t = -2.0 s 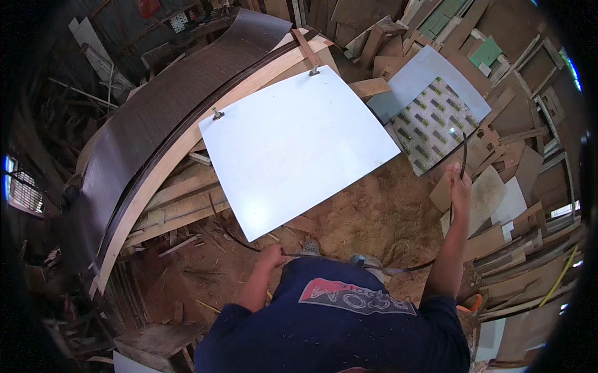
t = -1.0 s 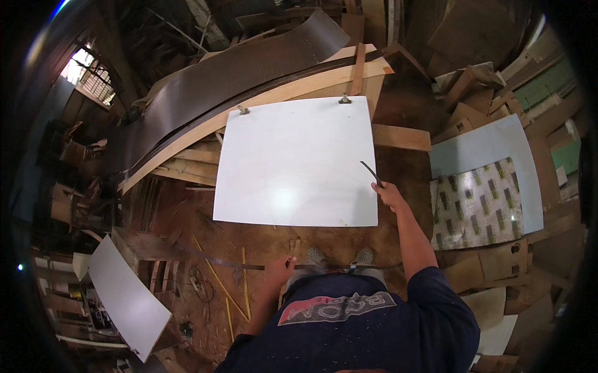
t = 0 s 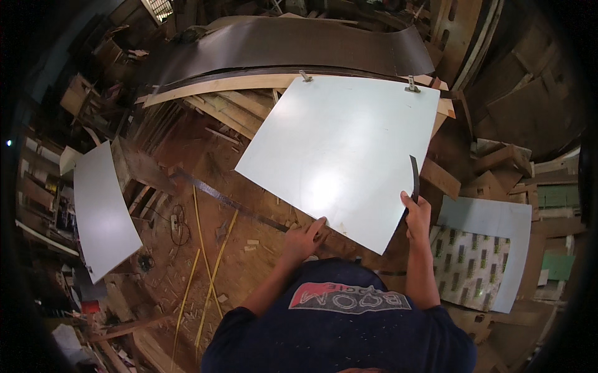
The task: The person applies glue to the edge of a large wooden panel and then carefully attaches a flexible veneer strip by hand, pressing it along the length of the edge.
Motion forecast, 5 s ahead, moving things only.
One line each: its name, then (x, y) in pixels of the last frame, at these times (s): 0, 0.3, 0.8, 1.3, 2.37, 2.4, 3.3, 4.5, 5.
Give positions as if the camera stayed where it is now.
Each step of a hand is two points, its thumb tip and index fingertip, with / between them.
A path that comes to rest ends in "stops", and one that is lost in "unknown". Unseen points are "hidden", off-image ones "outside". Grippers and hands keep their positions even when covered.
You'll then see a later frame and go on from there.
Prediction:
white-faced plywood panel with hinges: (344, 154) (343, 152) (308, 98) (285, 60) (272, 38) (274, 37) (268, 38) (278, 38) (274, 40)
long dark flexible veneer strip: (381, 271) (366, 259) (314, 176) (272, 139) (253, 76) (257, 77) (280, 69) (301, 63) (306, 72)
left hand: (325, 235)/(322, 220) (318, 224)/(316, 209) (229, 149)/(220, 135) (185, 74)/(169, 64) (187, 29)/(173, 16) (189, 30)/(175, 17) (166, 12)/outside (173, 3)/outside (169, 2)/outside
right hand: (404, 192)/(406, 205) (405, 181)/(403, 189) (341, 101)/(338, 115) (290, 42)/(314, 58) outside outside outside outside (249, 6)/outside

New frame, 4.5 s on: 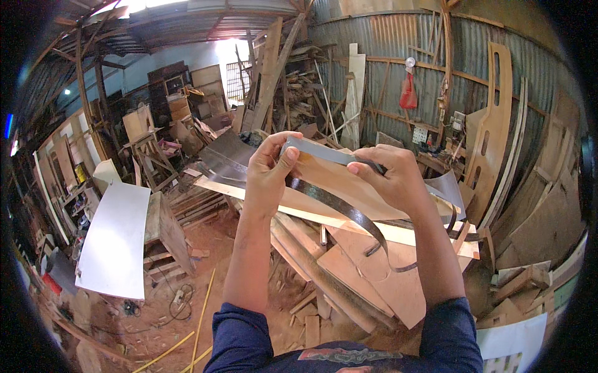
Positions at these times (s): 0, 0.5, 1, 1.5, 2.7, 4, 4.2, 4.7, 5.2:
left hand: (297, 148)/(299, 136) (294, 146)/(297, 135) (299, 146)/(300, 133) (302, 144)/(303, 133) (303, 146)/(303, 131) (317, 152)/(318, 135) (317, 151)/(318, 134) (319, 151)/(322, 134) (321, 149)/(326, 138)
right hand: (354, 168)/(361, 156) (352, 178)/(356, 160) (356, 177)/(358, 160) (357, 175)/(359, 163) (361, 176)/(366, 162) (374, 180)/(378, 165) (374, 178)/(379, 164) (374, 178)/(378, 165) (378, 179)/(383, 165)

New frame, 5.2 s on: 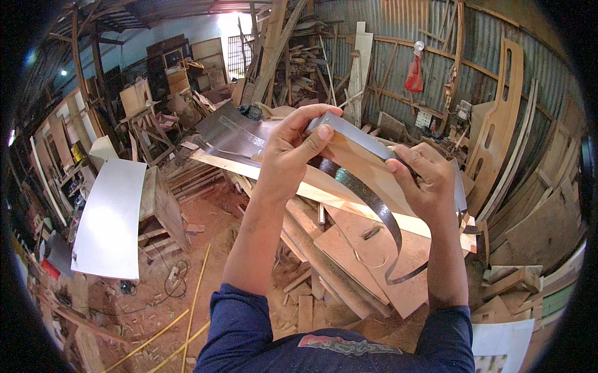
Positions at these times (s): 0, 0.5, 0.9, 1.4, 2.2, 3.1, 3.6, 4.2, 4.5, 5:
white-faced plywood panel with hinges: (366, 173) (368, 176) (369, 174) (368, 170) (382, 181) (388, 186) (381, 189) (392, 185) (394, 185) (388, 183)
long dark flexible veneer strip: (396, 235) (397, 244) (400, 246) (401, 238) (407, 260) (401, 271) (406, 279) (424, 259) (422, 250) (419, 248)
left hand: (330, 126)/(336, 113) (329, 128)/(335, 114) (333, 125)/(335, 110) (329, 122)/(330, 105) (314, 119)/(316, 106) (312, 117)/(316, 101) (305, 122)/(308, 102) (303, 119)/(301, 102) (304, 118)/(300, 100) (298, 116)/(298, 100)
right hand: (391, 163)/(397, 148) (389, 172)/(396, 158) (385, 178)/(394, 158) (387, 170)/(395, 148) (419, 343)/(451, 340) (458, 360)/(479, 353) (450, 360)/(454, 357) (430, 202)/(431, 190) (428, 197)/(429, 184) (420, 192)/(422, 178)

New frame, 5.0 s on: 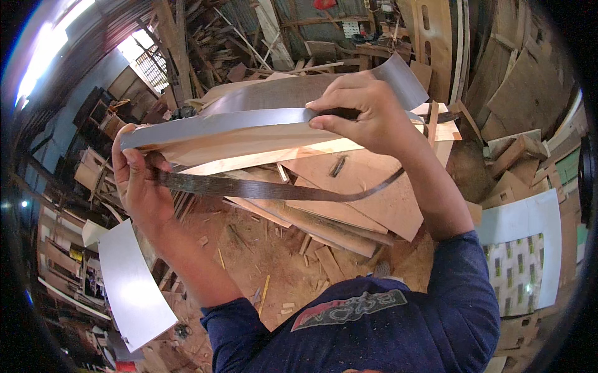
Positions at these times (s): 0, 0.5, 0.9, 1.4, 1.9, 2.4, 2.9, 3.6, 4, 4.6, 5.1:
white-faced plywood panel with hinges: (262, 140) (258, 145) (259, 142) (273, 142) (280, 143) (293, 155) (274, 137) (287, 121) (282, 122) (279, 123) (278, 130)
long dark flexible veneer strip: (348, 198) (341, 208) (340, 212) (355, 209) (347, 214) (344, 231) (357, 213) (360, 141) (363, 135) (367, 141) (369, 145)
left hand: (127, 148)/(131, 125) (143, 144)/(147, 117) (164, 122)/(168, 104) (174, 122)/(175, 101) (194, 116)/(189, 90) (224, 118)/(219, 90) (151, 123)/(158, 103) (112, 130)/(119, 117) (106, 140)/(110, 126) (106, 146)/(111, 133) (116, 138)/(120, 122)
right hand: (320, 124)/(314, 105) (276, 136)/(274, 116) (230, 114)/(242, 106) (179, 125)/(226, 103) (263, 111)/(272, 105) (194, 119)/(239, 101) (345, 144)/(348, 126) (388, 116)/(384, 103) (379, 110)/(374, 98) (374, 110)/(370, 98) (323, 118)/(320, 110)

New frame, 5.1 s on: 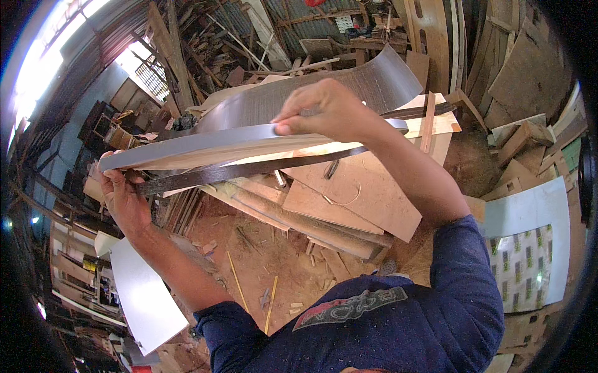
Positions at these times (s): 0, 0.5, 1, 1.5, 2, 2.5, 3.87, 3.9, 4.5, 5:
white-faced plywood panel with hinges: (243, 149) (246, 142) (247, 139) (255, 132) (256, 134) (254, 132) (251, 129) (251, 129) (228, 159) (223, 172)
long dark flexible veneer strip: (336, 155) (329, 145) (340, 135) (340, 121) (344, 121) (341, 120) (338, 102) (339, 101) (295, 126) (260, 134)
left hand: (106, 171)/(109, 154) (106, 180)/(107, 167) (100, 191)/(101, 177) (100, 191)/(100, 174) (97, 191)/(97, 174) (100, 189)/(98, 177) (100, 206)/(100, 193) (100, 206)/(99, 194) (114, 222)/(117, 211) (125, 248)/(125, 234)
right hand: (282, 134)/(281, 125) (289, 132)/(284, 113) (361, 112)/(355, 95) (369, 109)/(363, 93) (369, 111)/(363, 95) (362, 103)/(361, 93) (359, 72)/(353, 74) (359, 70)/(354, 72) (352, 98)/(345, 88) (300, 117)/(293, 104)

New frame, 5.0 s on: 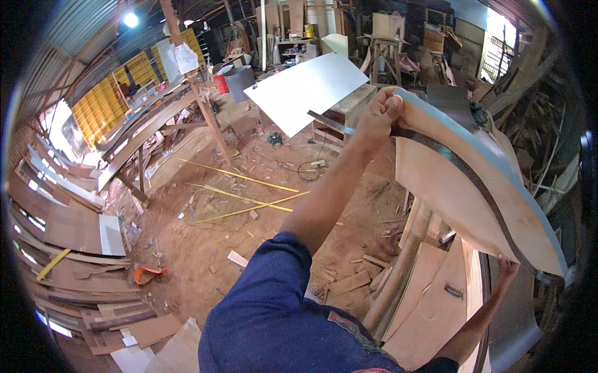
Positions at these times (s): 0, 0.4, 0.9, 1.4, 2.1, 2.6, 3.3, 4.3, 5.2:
white-faced plywood panel with hinges: (467, 191) (419, 147) (297, 138) (243, 127) (226, 113) (194, 114) (161, 121) (145, 116) (135, 117)
long dark flexible veneer strip: (514, 250) (493, 183) (374, 104) (284, 55) (252, 87) (214, 87) (175, 99) (159, 108) (149, 102)
left hand: (399, 97)/(405, 92) (299, 71)/(312, 69) (213, 152)/(220, 152) (204, 184)/(203, 180) (198, 137)/(195, 137) (172, 134)/(169, 134) (148, 146)/(146, 145) (134, 116)/(130, 115) (127, 114)/(125, 113)
right hand: (503, 257)/(514, 248) (511, 222)/(526, 211) (396, 108)/(401, 121) (277, 76)/(299, 83) (255, 88)/(267, 86) (217, 92)/(226, 90) (173, 100)/(178, 99) (158, 112)/(164, 109) (147, 110)/(151, 108)

